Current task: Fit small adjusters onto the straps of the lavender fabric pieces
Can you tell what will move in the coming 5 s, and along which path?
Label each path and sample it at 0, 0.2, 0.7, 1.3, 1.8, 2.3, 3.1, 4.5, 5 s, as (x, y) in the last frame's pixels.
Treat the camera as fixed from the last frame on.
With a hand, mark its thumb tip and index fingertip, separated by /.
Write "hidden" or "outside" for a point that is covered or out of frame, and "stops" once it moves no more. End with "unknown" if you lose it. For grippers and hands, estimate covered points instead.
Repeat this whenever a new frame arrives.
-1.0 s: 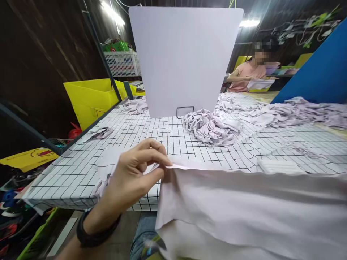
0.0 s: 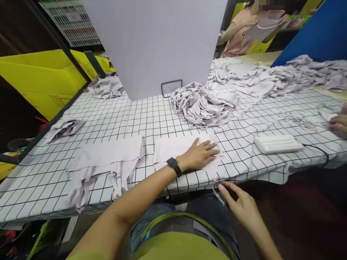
small orange-handled thread snips: hidden hidden hidden (267, 259) (242, 225) (223, 199) (222, 175) (214, 165) hidden
left hand: (216, 158)/(220, 153) (219, 162)/(219, 150) (219, 160)/(219, 150) (218, 159)/(219, 148) (215, 177)/(219, 176) (215, 182)/(219, 185) (203, 157)/(204, 160) (205, 154)/(202, 160) (202, 160)/(204, 161)
right hand: (218, 183)/(218, 186) (214, 180)/(211, 186) (239, 225)/(240, 242) outside/(265, 243) (236, 192)/(229, 196) (217, 186)/(217, 198) (213, 159)/(215, 170) (206, 151)/(211, 161) (213, 163)/(215, 166)

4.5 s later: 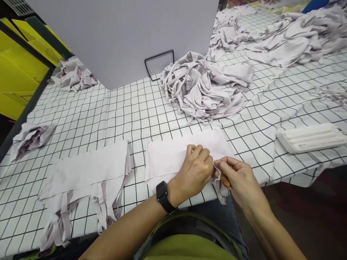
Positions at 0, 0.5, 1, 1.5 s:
lavender fabric piece with straps: (185, 159) (189, 159) (191, 162) (186, 180)
left hand: (212, 162)/(208, 168) (208, 170)/(210, 170) (168, 189)/(172, 189) (172, 193)/(173, 185)
right hand: (212, 160)/(220, 174) (223, 179)/(226, 178) (166, 217)/(166, 212) outside

